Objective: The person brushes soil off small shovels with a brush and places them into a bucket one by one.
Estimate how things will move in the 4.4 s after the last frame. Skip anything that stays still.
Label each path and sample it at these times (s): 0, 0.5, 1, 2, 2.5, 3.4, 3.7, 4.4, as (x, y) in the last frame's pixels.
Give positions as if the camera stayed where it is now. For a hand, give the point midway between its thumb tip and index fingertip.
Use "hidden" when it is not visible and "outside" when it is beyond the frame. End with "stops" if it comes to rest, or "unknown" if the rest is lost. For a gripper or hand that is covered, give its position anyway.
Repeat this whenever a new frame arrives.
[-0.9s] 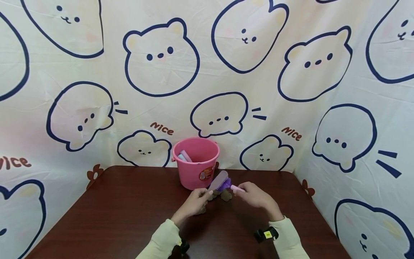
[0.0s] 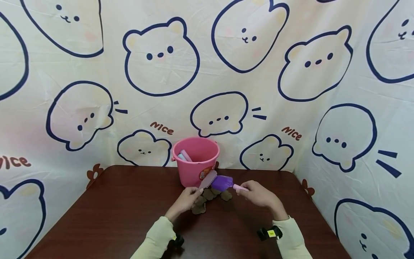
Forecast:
pale pink brush: (208, 181) (215, 180) (219, 182) (208, 180) (213, 178) (220, 181) (217, 181) (209, 178)
left hand: (198, 194) (205, 193) (210, 194) (197, 194) (202, 192) (210, 195) (207, 194) (198, 192)

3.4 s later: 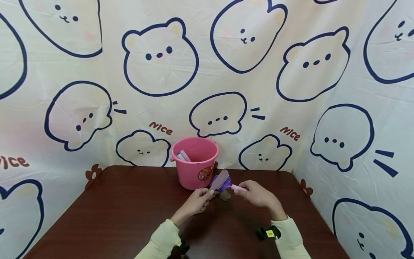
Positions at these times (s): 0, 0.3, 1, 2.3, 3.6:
purple toy shovel with pink handle: (228, 185) (228, 185) (229, 182) (221, 149) (206, 157)
pale pink brush: (219, 181) (215, 180) (208, 178) (216, 192) (216, 216)
left hand: (209, 194) (206, 194) (197, 192) (201, 202) (201, 222)
right hand: (232, 193) (233, 193) (236, 191) (225, 160) (201, 156)

